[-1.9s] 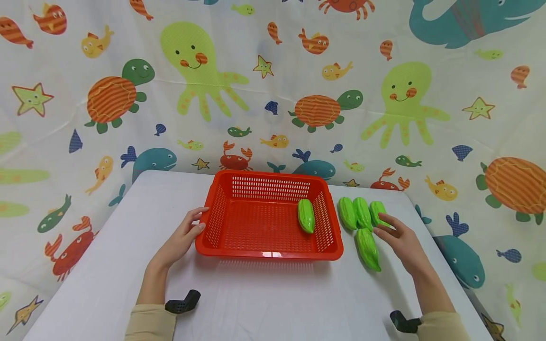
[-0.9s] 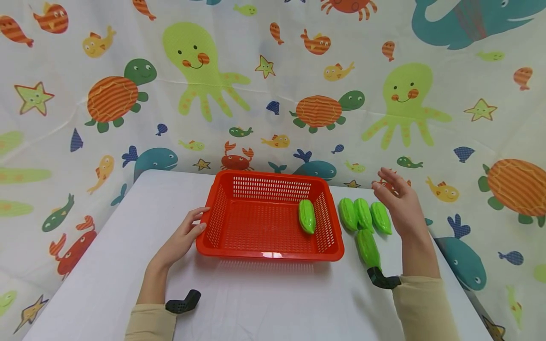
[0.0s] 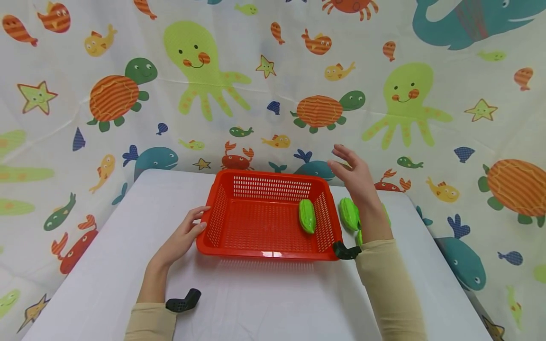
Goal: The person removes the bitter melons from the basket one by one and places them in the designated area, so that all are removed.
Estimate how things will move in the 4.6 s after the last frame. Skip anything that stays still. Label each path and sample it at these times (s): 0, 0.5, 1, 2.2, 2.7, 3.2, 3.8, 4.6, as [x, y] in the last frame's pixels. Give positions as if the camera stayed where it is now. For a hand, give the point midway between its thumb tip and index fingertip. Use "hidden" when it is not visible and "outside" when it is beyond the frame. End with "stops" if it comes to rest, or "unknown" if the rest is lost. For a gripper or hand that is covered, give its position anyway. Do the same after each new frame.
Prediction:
right hand: [327, 153] [309, 158] [298, 167] [293, 194] [290, 196] [285, 199] [285, 211] [285, 212]

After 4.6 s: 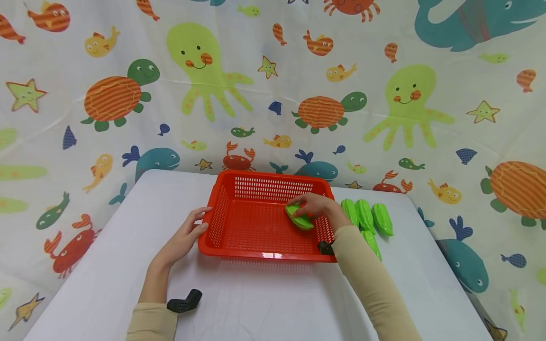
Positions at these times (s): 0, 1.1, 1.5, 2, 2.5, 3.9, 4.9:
green bitter melon: [299, 217] [295, 200] [298, 187] [311, 181] [337, 194] [394, 245] [391, 254]
right hand: [285, 212] [285, 193] [288, 177] [303, 171] [332, 183] [389, 234] [385, 244]

